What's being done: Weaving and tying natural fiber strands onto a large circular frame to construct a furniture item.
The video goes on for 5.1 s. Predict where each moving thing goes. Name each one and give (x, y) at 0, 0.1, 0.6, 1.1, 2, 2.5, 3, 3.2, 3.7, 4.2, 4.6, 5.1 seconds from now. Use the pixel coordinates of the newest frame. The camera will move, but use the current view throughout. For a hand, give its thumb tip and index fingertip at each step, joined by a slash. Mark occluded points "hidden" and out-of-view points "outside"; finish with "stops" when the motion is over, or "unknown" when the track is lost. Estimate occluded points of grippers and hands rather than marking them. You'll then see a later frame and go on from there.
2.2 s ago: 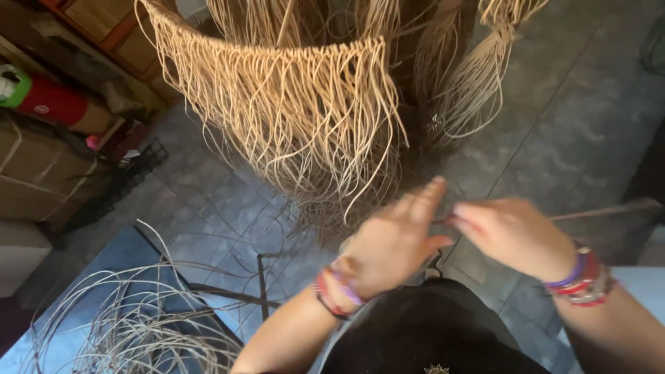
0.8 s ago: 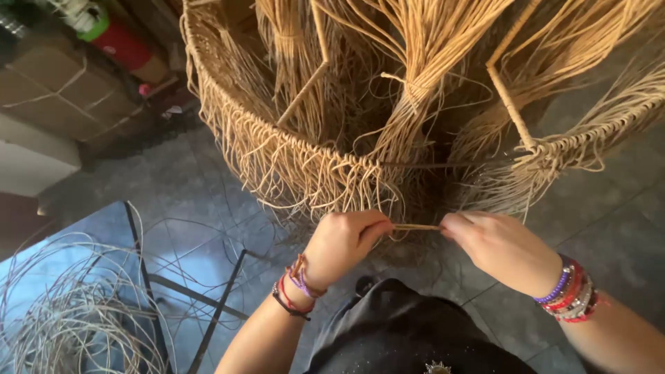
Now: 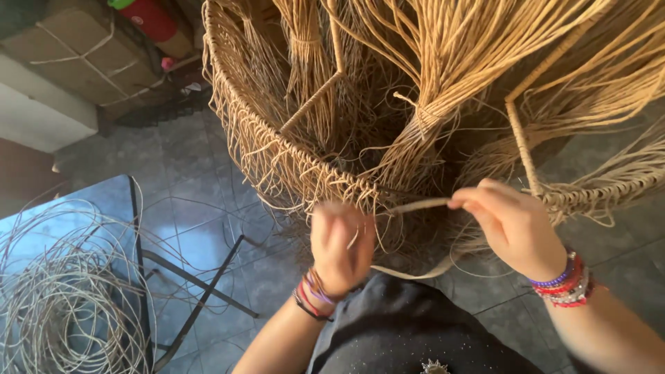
tan fiber strand: (424, 205) (417, 172) (442, 199) (453, 215) (444, 218) (443, 225) (439, 229) (436, 228) (425, 225) (421, 224) (418, 224) (415, 225)
left hand: (377, 225)/(377, 215) (398, 243)/(403, 230) (430, 232)/(423, 241) (450, 203)/(439, 195) (425, 269)/(422, 274) (443, 268)/(444, 277) (436, 268)/(427, 269) (439, 255)/(432, 267) (431, 255)/(432, 258) (429, 259)/(415, 263) (426, 250)/(422, 257) (413, 250)/(407, 209)
right hand: (464, 204)/(451, 195) (460, 184)/(445, 171) (450, 227)/(457, 192) (453, 230)/(452, 223) (457, 227)/(457, 223) (463, 232)/(465, 221) (456, 226)/(455, 225) (455, 224)/(453, 223) (445, 219)/(444, 219) (440, 220)/(439, 219) (435, 221)/(437, 220) (429, 226)/(424, 234)

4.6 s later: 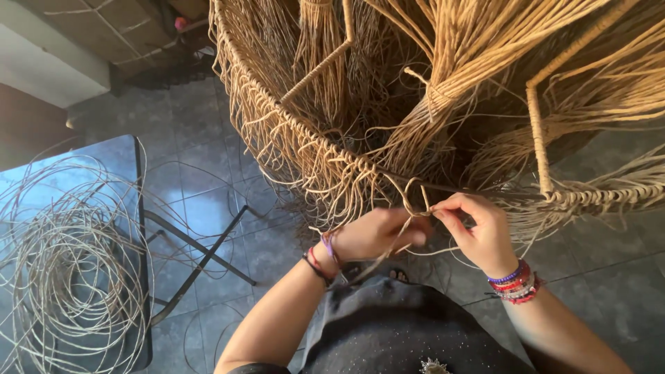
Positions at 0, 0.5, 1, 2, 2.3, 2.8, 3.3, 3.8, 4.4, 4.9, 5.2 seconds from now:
tan fiber strand: (416, 210) (412, 211) (411, 199) (399, 197) (391, 190) (374, 185) (365, 181) hidden hidden hidden hidden
tan fiber strand: hidden hidden hidden hidden hidden hidden hidden hidden hidden (59, 237) (22, 243)
left hand: (422, 238)/(417, 244) (407, 236)/(405, 193) (370, 120)/(375, 160) (356, 197)/(377, 224) (349, 202)/(358, 237) (330, 190)/(338, 218) (317, 245)/(355, 227) (130, 294)/(139, 284) (71, 297)/(73, 291) (46, 264)/(72, 249) outside
right hand: (434, 209)/(436, 208) (427, 214)/(421, 222) (415, 214)/(424, 247) (396, 240)/(398, 245) (414, 218)/(422, 193) (421, 193)/(430, 186) (368, 237)/(360, 206) (177, 309)/(148, 292) (126, 258)/(100, 253) (63, 238)/(56, 238) (43, 231)/(43, 234)

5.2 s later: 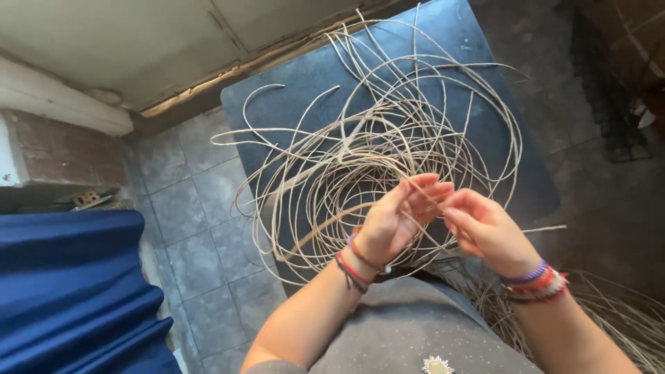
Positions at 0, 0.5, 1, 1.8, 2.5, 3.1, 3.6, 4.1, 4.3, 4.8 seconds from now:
tan fiber strand: (431, 199) (424, 168) (439, 199) (444, 190) (442, 208) (451, 219) (441, 266) outside outside outside
left hand: (405, 179)/(430, 175) (432, 163)/(451, 169) (403, 149)/(418, 174) (389, 132)/(406, 157) (388, 136)/(399, 160) (401, 147)/(423, 152) (398, 190)/(420, 208) (461, 337)/(456, 373) outside outside
right hand: (447, 211)/(442, 209) (425, 204)/(430, 170) (450, 212)/(442, 202) (454, 209)/(451, 213) (474, 220)/(455, 223) (462, 235)/(468, 251) (460, 278)/(447, 286) outside outside outside

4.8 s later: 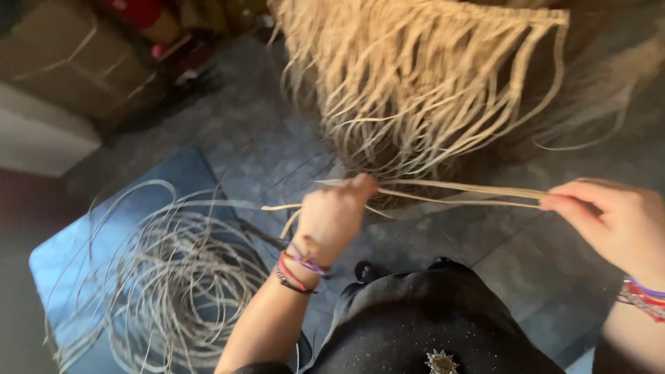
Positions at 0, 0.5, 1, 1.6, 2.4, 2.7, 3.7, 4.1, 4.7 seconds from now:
tan fiber strand: (462, 190) (577, 205) (615, 182) (604, 148) (576, 104) (572, 86) (578, 33) (634, 42) (646, 24)
left hand: (364, 195)/(368, 190) (571, 211)/(546, 207) (616, 196)/(594, 185) (579, 161)/(560, 165) (524, 101)/(524, 101) (501, 90)/(503, 90) (584, 62)/(573, 29) (660, 94)/(639, 98) (664, 20)/(661, 24)
right hand: (547, 201)/(542, 202) (590, 208)/(594, 215) (630, 186)/(627, 190) (638, 147)/(634, 157) (635, 107)/(631, 122) (641, 90)/(641, 95) (610, 22)/(605, 13) outside/(629, 55) (648, 46)/(638, 43)

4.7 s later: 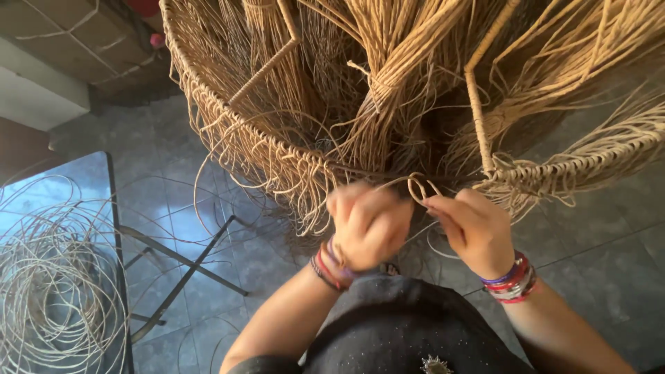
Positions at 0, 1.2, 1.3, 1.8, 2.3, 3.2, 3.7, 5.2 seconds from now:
tan fiber strand: (419, 191) (428, 204) (426, 204) (420, 209) (417, 204) (407, 201) (397, 208) (373, 195)
left hand: (415, 198)/(409, 201) (428, 264)/(435, 255) (439, 236)/(441, 241) (413, 247)/(403, 265) (415, 243)/(416, 241) (401, 241)/(396, 242) (360, 243)/(353, 224) (296, 111)/(320, 146)
right hand: (432, 208)/(427, 202) (442, 211)/(442, 206) (438, 211)/(438, 207) (431, 212)/(432, 208) (432, 205)/(428, 205) (420, 205)/(419, 203) (410, 219)/(405, 227) (398, 223)/(391, 231)

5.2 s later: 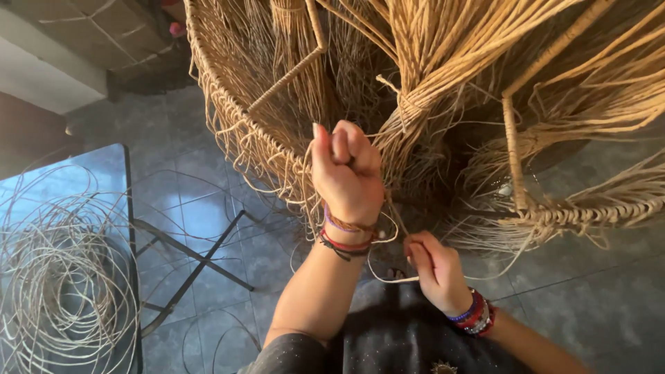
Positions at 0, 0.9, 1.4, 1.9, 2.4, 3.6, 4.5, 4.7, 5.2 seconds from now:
tan fiber strand: (393, 220) (377, 213) (360, 193) (347, 194) hidden hidden hidden hidden hidden
tan fiber strand: hidden hidden hidden hidden hidden (84, 257) (6, 269) (5, 254) outside
left hand: (317, 127)/(340, 164) (333, 221)/(353, 255) (297, 197)/(321, 225) (303, 222)/(328, 223) (115, 311)/(134, 310) (70, 280)/(93, 266) (49, 236)/(57, 230) (28, 250)/(18, 238) outside
right hand: (413, 245)/(405, 252) (398, 241)/(403, 226) (390, 202)/(421, 201) (356, 239)/(351, 210) (165, 328)/(131, 316) (86, 255)/(80, 256) outside (4, 250)/(10, 253) (15, 244)/(26, 242)

